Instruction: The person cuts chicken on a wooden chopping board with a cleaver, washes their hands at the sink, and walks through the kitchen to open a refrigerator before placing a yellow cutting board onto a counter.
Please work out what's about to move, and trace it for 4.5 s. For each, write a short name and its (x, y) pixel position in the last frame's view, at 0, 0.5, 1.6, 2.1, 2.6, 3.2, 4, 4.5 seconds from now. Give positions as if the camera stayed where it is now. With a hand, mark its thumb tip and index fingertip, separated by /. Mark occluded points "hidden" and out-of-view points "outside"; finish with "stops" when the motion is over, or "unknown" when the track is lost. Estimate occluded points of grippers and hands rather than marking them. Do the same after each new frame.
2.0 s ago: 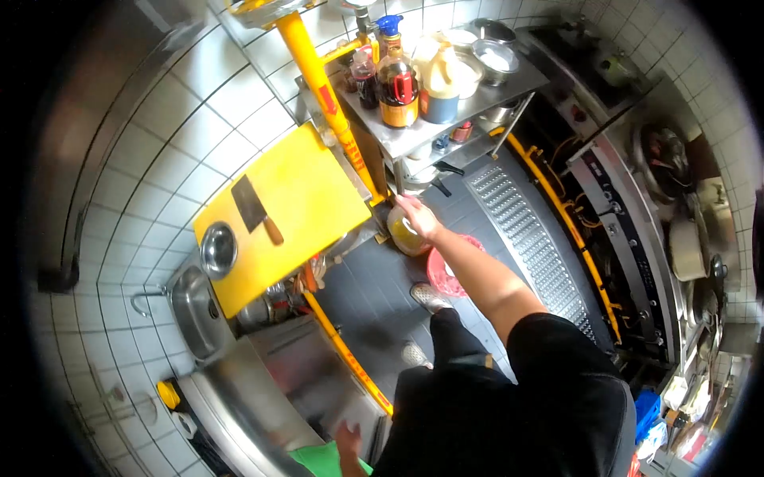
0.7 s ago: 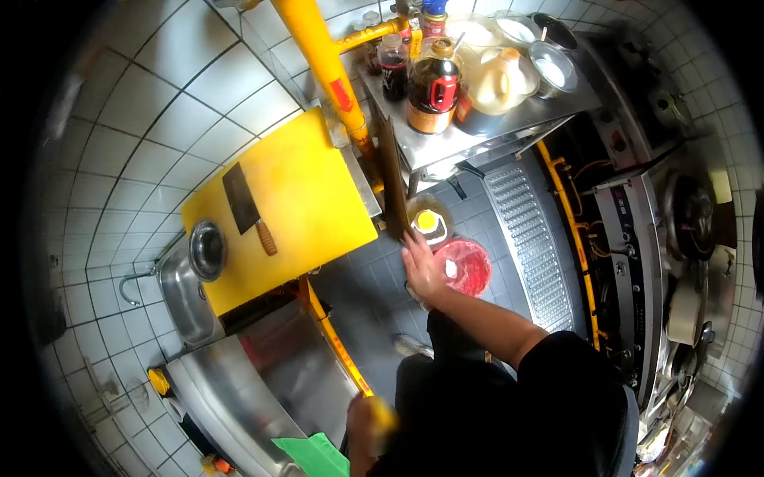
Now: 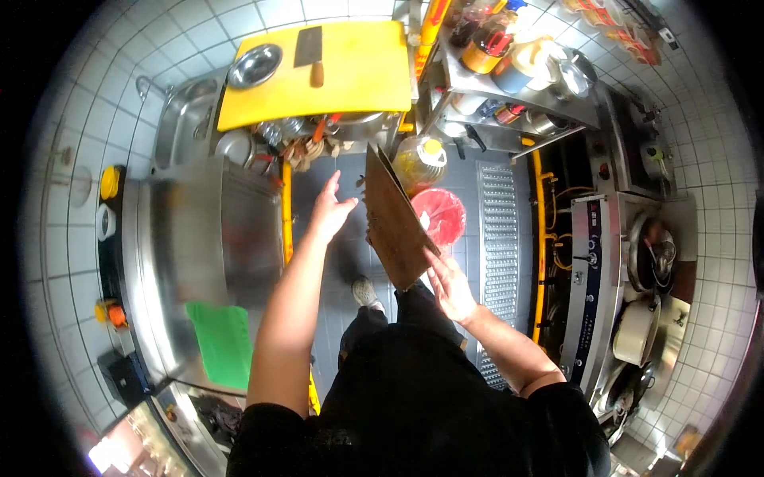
large brown cardboard sheet: (395, 221) (370, 268) (353, 257) (353, 261) (363, 254) (361, 223) (340, 227) (340, 227)
left hand: (354, 201)/(337, 172) (318, 260)/(312, 250) (328, 234)/(325, 224) (305, 250)/(301, 240) (346, 247)/(342, 237) (307, 184)/(298, 175) (361, 321)/(348, 313) (357, 317)/(345, 309)
right hand: (432, 271)/(428, 248) (433, 294)/(423, 275) (502, 286)/(506, 275) (505, 286)/(508, 277) (503, 288)/(508, 279) (520, 310)/(523, 304) (529, 271)/(530, 268) (518, 277)/(517, 274)

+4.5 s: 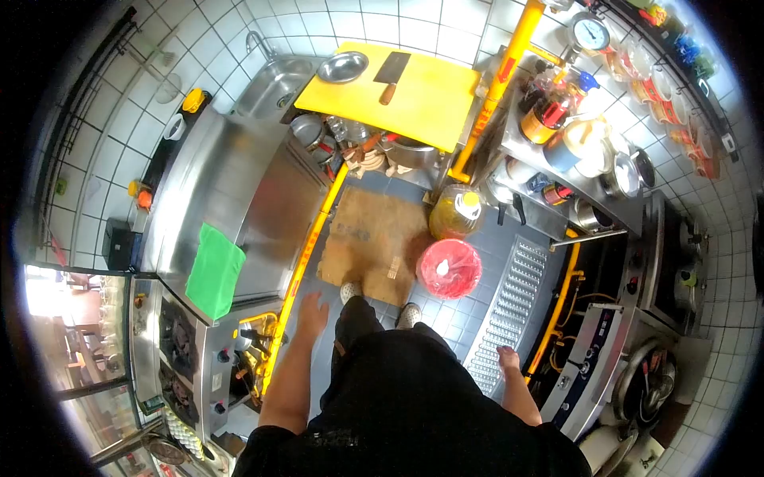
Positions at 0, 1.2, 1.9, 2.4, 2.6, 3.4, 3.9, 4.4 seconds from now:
steel bowl: (343, 67) (343, 67) (344, 69) (193, 235) (174, 302) (173, 308) stops
cleaver with wooden handle: (390, 74) (390, 74) (396, 72) (327, 84) (250, 149) (190, 276) stops
green cloth: (215, 271) (197, 281) (200, 289) stops
left hand: (325, 305)/(320, 293) (193, 244)/(181, 245) (328, 80)/(323, 83) (199, 256)/(198, 258) (183, 313)/(185, 316) (217, 269)/(220, 268) (283, 125)/(286, 128) (313, 93)/(319, 94)
right hand: (496, 351)/(498, 348) (427, 145)/(437, 138) (396, 93)/(400, 97) (346, 102)/(347, 100) (269, 154)/(271, 152) (215, 216)/(214, 203) (452, 133)/(476, 137) (450, 132)/(465, 131)

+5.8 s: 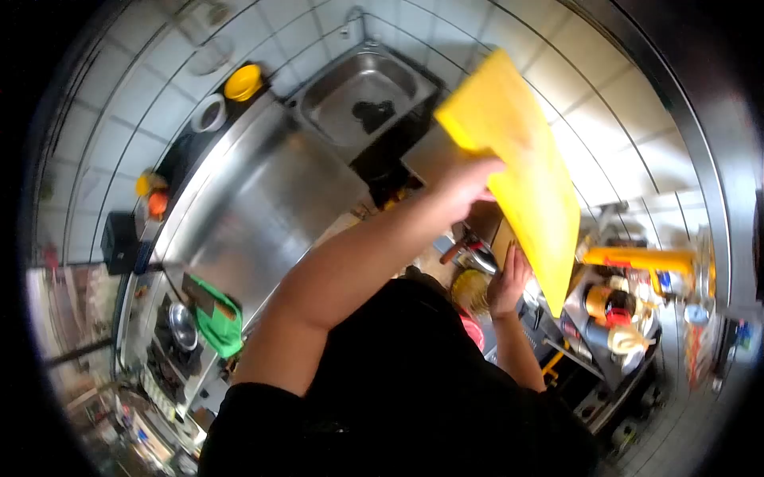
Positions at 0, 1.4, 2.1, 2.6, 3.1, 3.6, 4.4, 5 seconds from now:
yellow cutting board: (525, 167) (494, 162) (467, 177) (416, 174) (250, 235) (198, 236) (206, 220) (218, 225)
small brown cardboard piece: (482, 223) (291, 184) stops
small brown cardboard piece: hidden (375, 183) (216, 253) (216, 253) (216, 253) (216, 253) (241, 280) (241, 290)
left hand: (509, 163)/(507, 155) (484, 174)/(486, 166) (459, 198)/(462, 192) (389, 211)/(390, 197) (234, 299)/(237, 284) (181, 290)/(181, 282) (255, 287)/(237, 271) (224, 324)/(215, 311)
right hand: (505, 270)/(511, 244) (385, 225)/(377, 206) (427, 290)/(430, 263) (526, 270)/(508, 245) (362, 252)/(360, 236) (247, 212)/(248, 207) (238, 207)/(242, 204) (259, 207)/(263, 204)

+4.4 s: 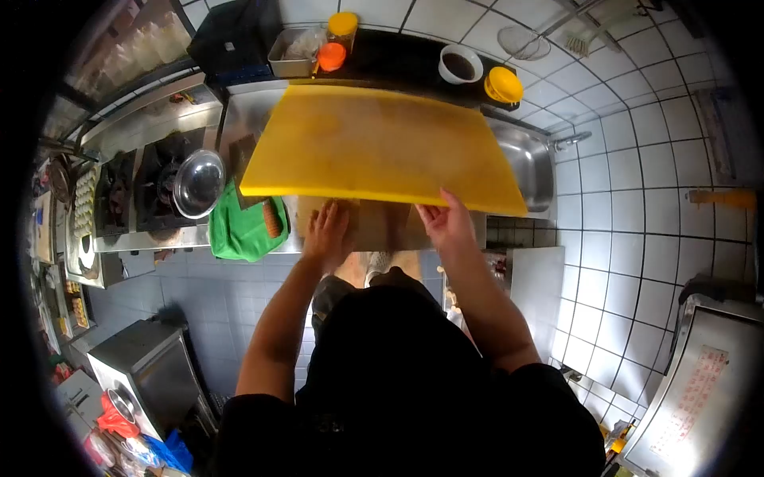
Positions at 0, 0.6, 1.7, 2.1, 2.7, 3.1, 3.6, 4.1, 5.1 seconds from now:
yellow cutting board: (382, 145) (388, 161) (384, 176) (386, 161) (385, 154) stops
left hand: (350, 243)/(347, 213) (266, 238)/(268, 215) (346, 247)/(342, 213) (350, 227)/(344, 191) (352, 226)/(344, 188) (354, 235)/(345, 192) (351, 228)/(343, 193) (351, 227)/(344, 193) unknown
right hand: (445, 188)/(439, 184) (458, 210)/(453, 205) (429, 251)/(456, 222) (432, 237)/(454, 208) (434, 230)/(457, 196) (441, 231)/(454, 197) stops

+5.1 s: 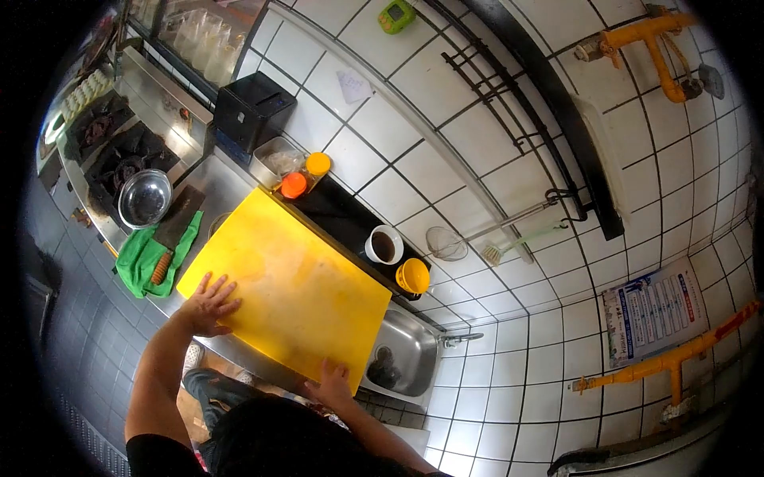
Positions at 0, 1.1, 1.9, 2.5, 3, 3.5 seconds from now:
steel bowl: (144, 198) (144, 198) (146, 197) (227, 237) stops
right hand: (307, 384)/(326, 358) (305, 383)/(328, 359) (307, 428)/(328, 423) (251, 476)/outside outside outside

